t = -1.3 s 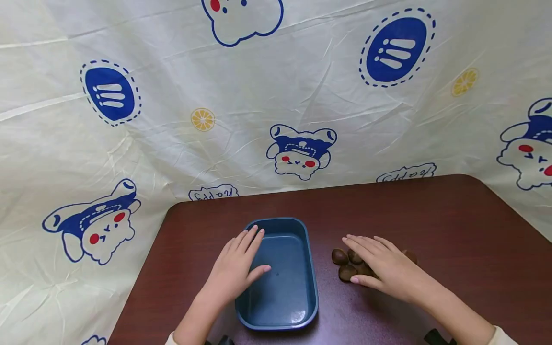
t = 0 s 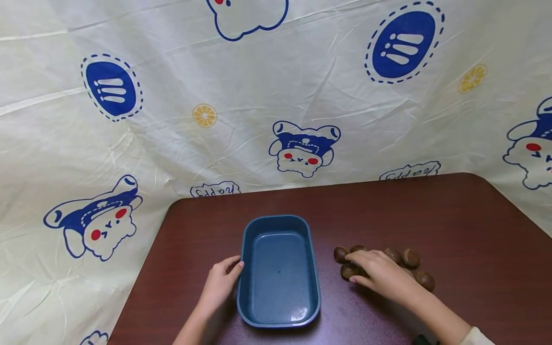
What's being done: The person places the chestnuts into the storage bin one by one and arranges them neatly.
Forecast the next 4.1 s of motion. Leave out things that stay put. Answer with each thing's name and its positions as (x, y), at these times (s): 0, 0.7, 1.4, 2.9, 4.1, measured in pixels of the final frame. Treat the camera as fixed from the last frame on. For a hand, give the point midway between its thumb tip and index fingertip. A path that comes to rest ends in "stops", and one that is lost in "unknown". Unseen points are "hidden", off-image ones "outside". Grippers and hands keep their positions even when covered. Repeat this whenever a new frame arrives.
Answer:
brown chestnut: (348, 272) (349, 272) (339, 259) (260, 287) (260, 304)
right hand: (355, 266) (355, 268) (345, 258) (267, 286) (267, 303)

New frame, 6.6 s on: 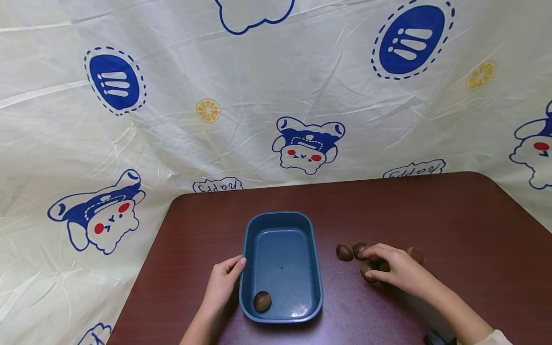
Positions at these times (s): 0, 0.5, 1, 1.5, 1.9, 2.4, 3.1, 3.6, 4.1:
brown chestnut: (368, 271) (369, 271) (367, 269) (358, 256) (342, 247) (310, 243) (273, 257) (264, 267) (262, 274)
right hand: (371, 263) (373, 269) (371, 266) (363, 255) (348, 246) (316, 244) (278, 257) (269, 268) (267, 274)

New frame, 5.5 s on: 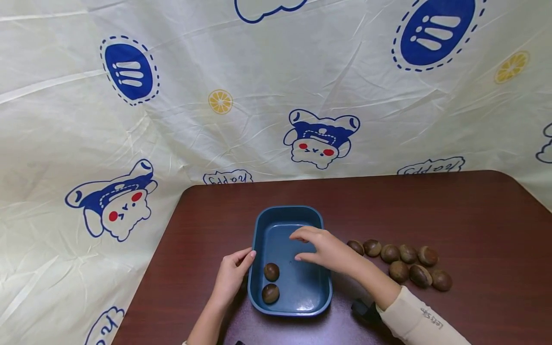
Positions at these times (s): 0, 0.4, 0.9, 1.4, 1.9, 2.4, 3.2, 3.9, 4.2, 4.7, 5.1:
brown chestnut: (398, 271) (398, 271) (398, 271) (398, 271) (398, 271) (398, 268) (376, 248) (321, 233) (301, 236) (280, 242) (275, 247)
right hand: (302, 247) (352, 244) (394, 255) (402, 265) (402, 270) (402, 266) (383, 248) (327, 234) (308, 236) (286, 242) (280, 248)

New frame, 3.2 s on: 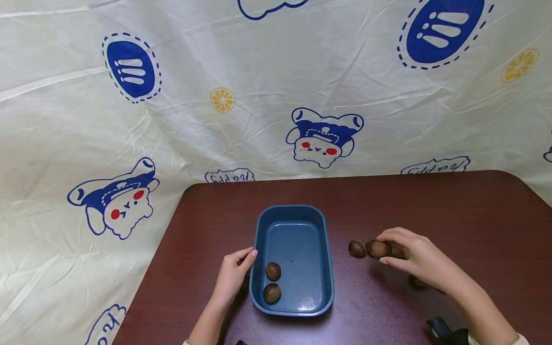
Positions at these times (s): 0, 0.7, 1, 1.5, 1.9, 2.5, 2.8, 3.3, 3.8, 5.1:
brown chestnut: (379, 249) (324, 234) (304, 236) (282, 242) (277, 247) (273, 253) stops
right hand: (386, 249) (330, 234) (310, 236) (288, 242) (282, 247) (279, 251) (279, 250) (281, 246) (297, 237) (412, 260)

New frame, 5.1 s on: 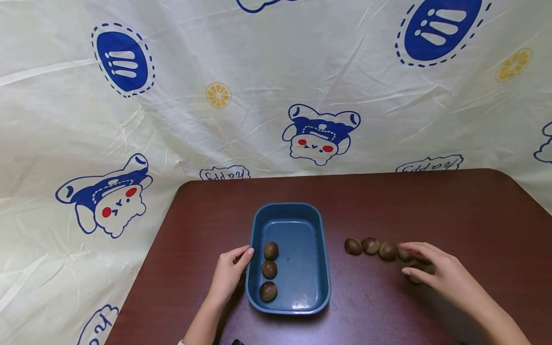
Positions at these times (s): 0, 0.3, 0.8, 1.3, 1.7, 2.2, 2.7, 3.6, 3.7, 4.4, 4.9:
brown chestnut: (417, 275) (417, 275) (417, 275) (416, 273) (410, 266) (388, 249) (344, 229) (280, 223) (278, 226) (274, 234) (272, 235)
right hand: (408, 257) (422, 266) (419, 270) (419, 270) (413, 262) (393, 246) (349, 228) (285, 222) (283, 224) (279, 233) (277, 232)

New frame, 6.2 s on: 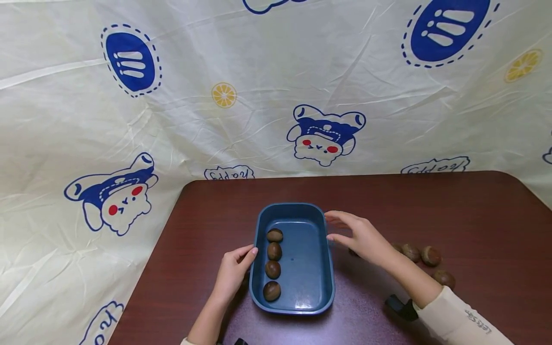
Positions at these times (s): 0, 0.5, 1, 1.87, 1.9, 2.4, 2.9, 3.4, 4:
brown chestnut: (444, 279) (444, 279) (444, 279) (443, 279) (443, 280) (440, 276) (419, 256) (371, 232) (318, 219)
right hand: (335, 226) (397, 236) (444, 255) (444, 276) (444, 277) (440, 272) (422, 253) (377, 232) (324, 219)

